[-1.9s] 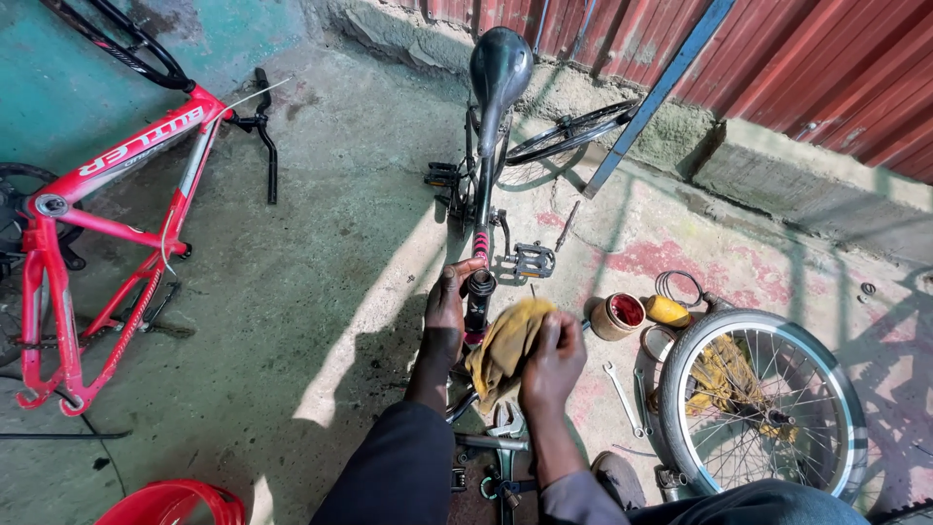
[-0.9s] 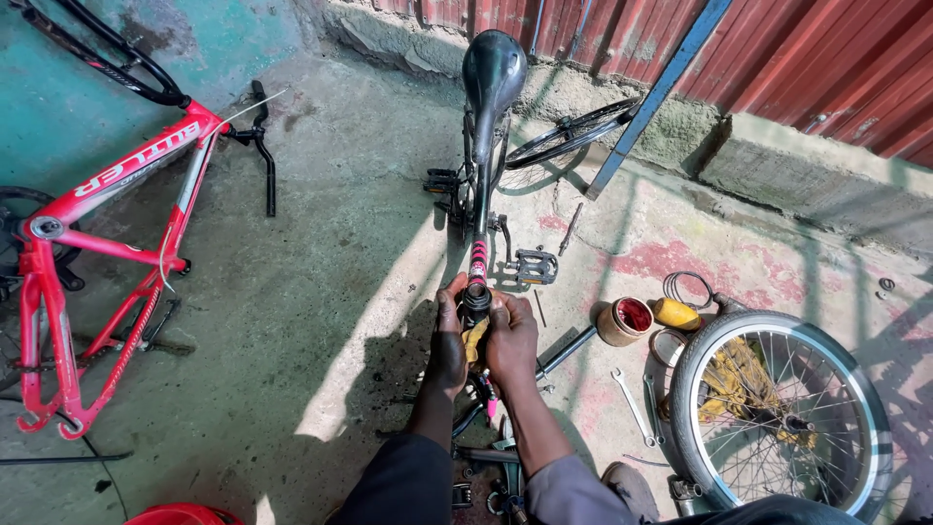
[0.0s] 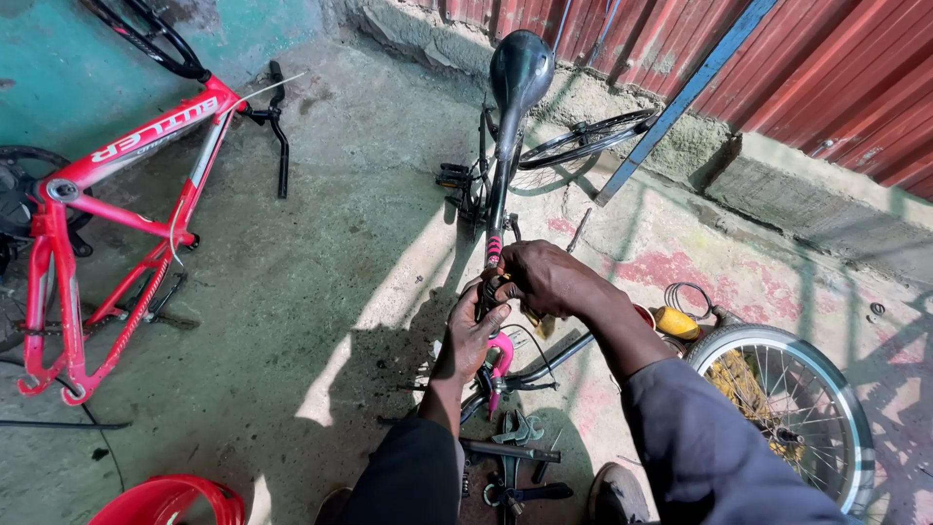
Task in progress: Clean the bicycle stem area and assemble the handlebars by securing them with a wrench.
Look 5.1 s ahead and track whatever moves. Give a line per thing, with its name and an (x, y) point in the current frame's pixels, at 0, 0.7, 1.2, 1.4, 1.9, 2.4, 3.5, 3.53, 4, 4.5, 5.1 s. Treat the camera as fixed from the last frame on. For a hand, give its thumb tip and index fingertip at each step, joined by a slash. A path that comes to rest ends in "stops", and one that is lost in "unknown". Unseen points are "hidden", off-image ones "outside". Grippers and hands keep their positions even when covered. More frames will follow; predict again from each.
yellow cleaning rag: (534, 312) (490, 309) (456, 328) (449, 388) (448, 413) (417, 471) (408, 512) stops
large adjustable wrench: (510, 474) (510, 474) (510, 474) (510, 474) (510, 474) (510, 474) (491, 471) (489, 469) (477, 452) (567, 517) outside
left hand: (514, 306)/(510, 295) (475, 306)/(461, 298) (447, 323)/(446, 332) (433, 343)/(440, 366) (437, 394)/(426, 400) (454, 505)/(421, 498) (411, 438)/(414, 437) (412, 435)/(416, 433) (445, 458)/(449, 456) (416, 336)/(422, 336) (581, 450)/(567, 461)
right hand: (501, 292)/(508, 276) (493, 276)/(491, 275) (460, 352)/(450, 353) (464, 374)/(465, 364) (452, 430)/(457, 431) (509, 468)/(510, 485) (491, 521)/outside (483, 521)/(499, 524) (472, 497)/(479, 509) (548, 414)/(544, 422) (631, 316)/(572, 375)

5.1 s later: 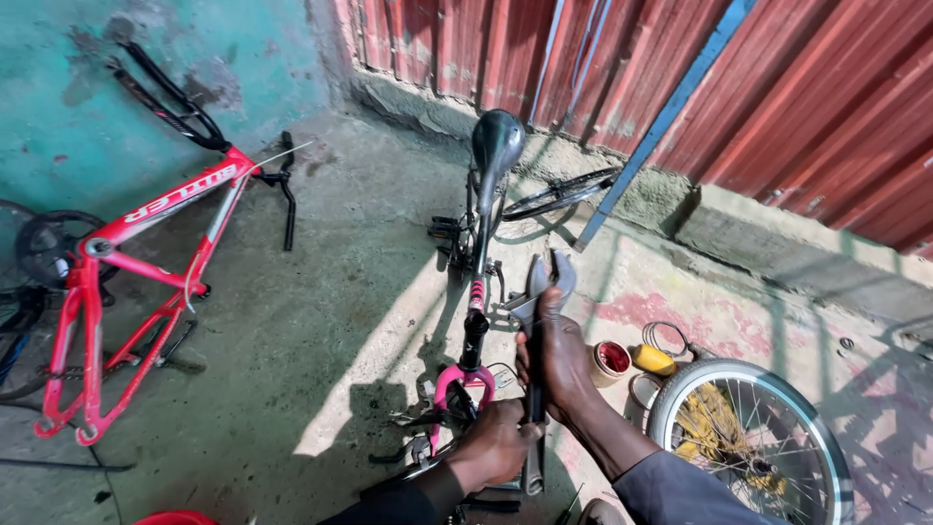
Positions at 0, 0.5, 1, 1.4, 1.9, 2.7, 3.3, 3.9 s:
large adjustable wrench: (538, 365) (520, 383) (517, 379) (507, 382) (488, 362) (583, 338) (533, 363) (525, 366)
left hand: (539, 427)/(529, 438) (534, 446)/(506, 445) (534, 447)/(510, 454) (535, 444)/(527, 446) (523, 427)/(502, 423) (474, 362)/(466, 335) (490, 324)/(475, 316) (479, 312)/(481, 327)
right hand: (556, 292)/(518, 346) (507, 318)/(504, 350) (499, 315)/(500, 362) (488, 319)/(483, 365) (468, 340)/(474, 346) (520, 320)/(544, 359) (509, 313)/(515, 346) (498, 304)/(495, 346)

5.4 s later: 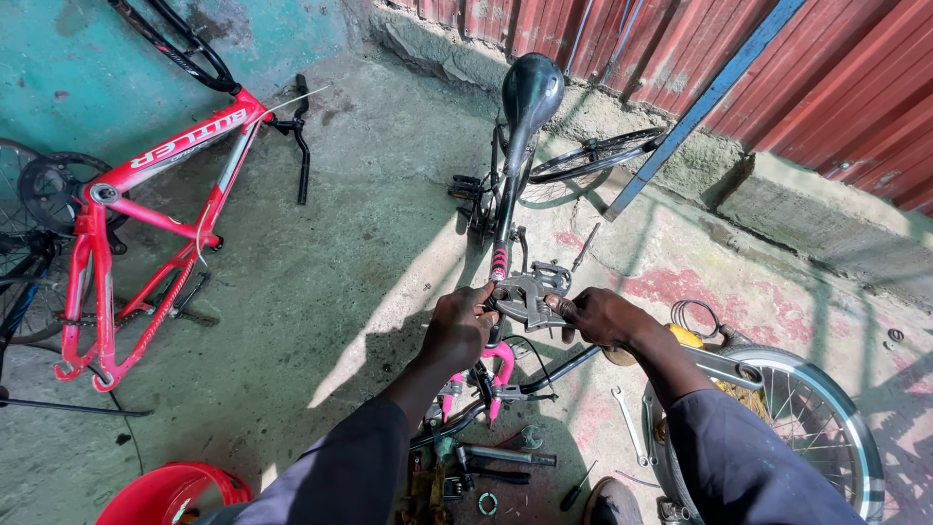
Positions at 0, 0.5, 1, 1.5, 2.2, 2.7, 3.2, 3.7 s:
large adjustable wrench: (624, 334) (618, 339) (605, 342) (595, 403) (554, 404) (529, 402) (502, 398) (531, 395)
black bicycle with pink fork: (500, 258) (500, 258) (500, 258) (500, 258) (538, 222) (551, 217) (582, 209) (564, 210)
left hand: (495, 319)/(492, 291) (483, 308)/(487, 290) (494, 323)/(484, 286) (506, 350)/(484, 306) (505, 343)/(501, 337) (494, 344)/(489, 342) (502, 324)/(493, 335) (514, 331)/(504, 333)
right hand: (553, 299)/(570, 341) (552, 308)/(573, 343) (550, 311)/(564, 350) (546, 345)/(554, 379) (532, 327)/(517, 350) (512, 341)/(504, 347) (515, 333)/(503, 337) (536, 325)/(517, 340)

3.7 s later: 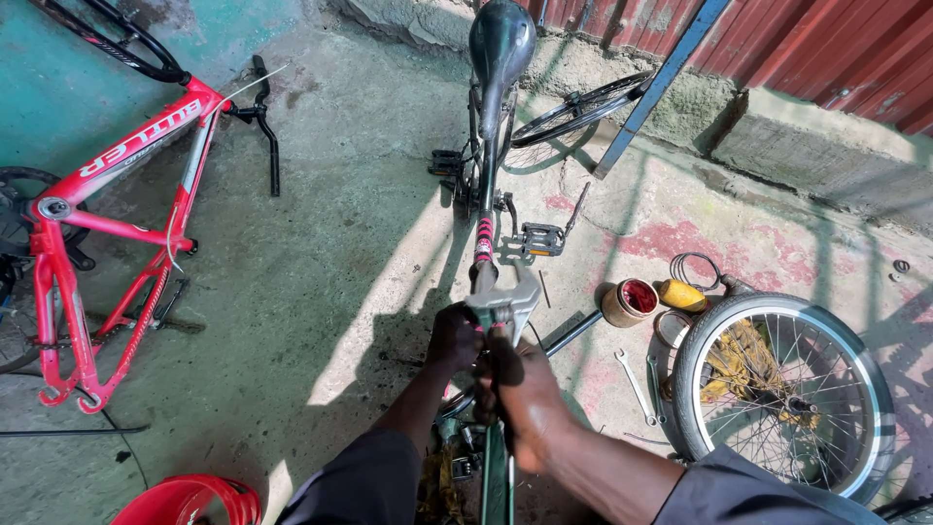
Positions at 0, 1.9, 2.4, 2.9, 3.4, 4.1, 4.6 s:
large adjustable wrench: (499, 408) (519, 418) (546, 408) (544, 415) (565, 411) (606, 400) (598, 397)
black bicycle with pink fork: (484, 230) (487, 175) (471, 229) (470, 232) (472, 232) (482, 238) (472, 237)
left hand: (491, 325)/(480, 328) (509, 277)/(501, 283) (484, 323)/(470, 330) (470, 326)/(467, 319) (483, 338)/(472, 336) (494, 357)/(479, 346) (492, 352)/(477, 347)
right hand: (499, 333)/(480, 349) (520, 281)/(517, 295) (512, 307)/(500, 343) (504, 328)/(498, 360) (509, 323)/(515, 353) (525, 319)/(533, 348) (507, 312)/(518, 340)

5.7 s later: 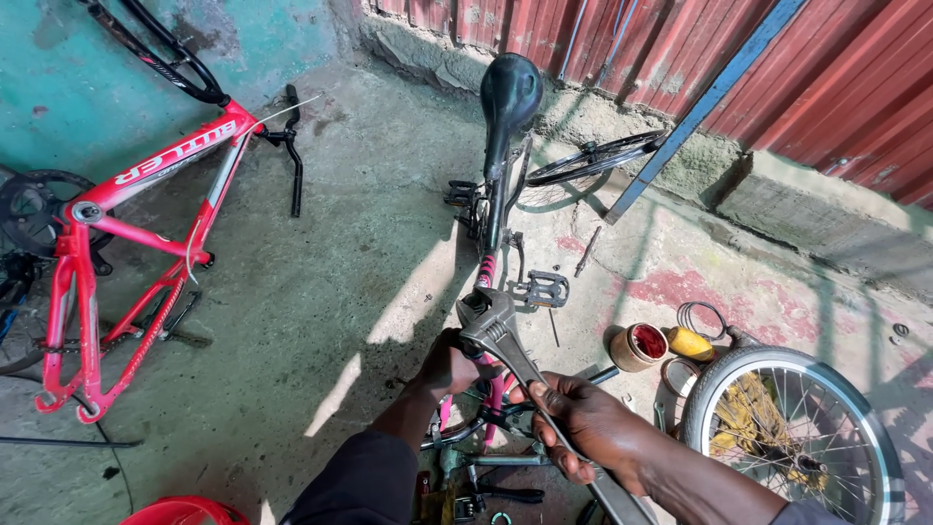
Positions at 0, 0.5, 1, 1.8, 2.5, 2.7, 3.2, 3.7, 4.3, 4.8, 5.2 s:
large adjustable wrench: (551, 416) (601, 383) (607, 443) (573, 489) stops
black handlebar with stem: (497, 414) (497, 414) (497, 414) (497, 414) (497, 414) (497, 414) (459, 408) (459, 450) outside outside outside
black bicycle with pink fork: (487, 267) (481, 263) (476, 256) (487, 252) (488, 268) (481, 267) (447, 271) (471, 208) (482, 250) (470, 272) (480, 302)
left hand: (502, 369)/(485, 360) (485, 347)/(469, 355) (484, 341)/(464, 352) (493, 349)/(476, 351) (461, 408)/(439, 375) (439, 414)/(411, 374) (420, 456)/(408, 437) (428, 452)/(414, 433) (451, 482)/(451, 500) (484, 492)/(449, 495) (469, 465)/(445, 436)
right hand: (532, 383)/(514, 403) (569, 336)/(554, 360) (589, 431)/(591, 443) (473, 323)/(494, 291) (490, 335)/(494, 302) (482, 350)/(492, 307) (443, 339)/(457, 343) (462, 249)/(474, 266) (458, 302)/(461, 312) (454, 336)/(480, 323) (499, 344)/(518, 322)

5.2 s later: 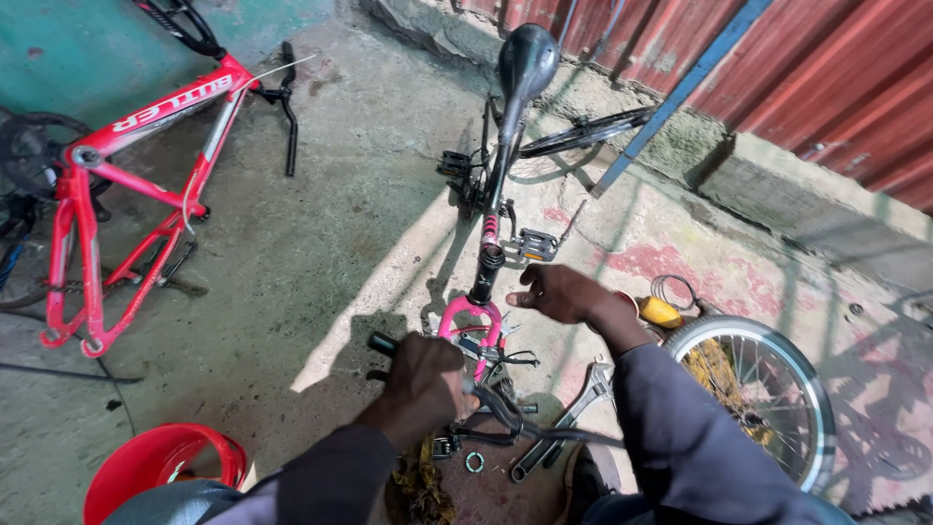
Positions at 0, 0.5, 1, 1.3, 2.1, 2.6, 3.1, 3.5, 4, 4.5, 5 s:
black handlebar with stem: (518, 423) (547, 314) (563, 299) (560, 270) (527, 231) (538, 206) (536, 214) (562, 250) (547, 239) (553, 248) (539, 236)
left hand: (473, 405)/(451, 380) (470, 304)/(428, 319) (458, 302)/(410, 319) (477, 280)/(429, 293) (407, 236)/(355, 253) (409, 220)/(356, 246) (412, 224)/(359, 251) (416, 242)/(364, 250) (437, 225)/(379, 217) (445, 232)/(392, 219) (442, 219)/(386, 205)
right hand: (503, 297)/(520, 280) (609, 276)/(623, 289) (545, 377)/(538, 348) (533, 439)/(535, 415) (550, 276)/(545, 275) (511, 269)/(517, 245) (505, 263)/(521, 265) (524, 266)/(535, 254) (520, 272)/(524, 258) (534, 195)/(519, 192) (528, 178)/(515, 172)

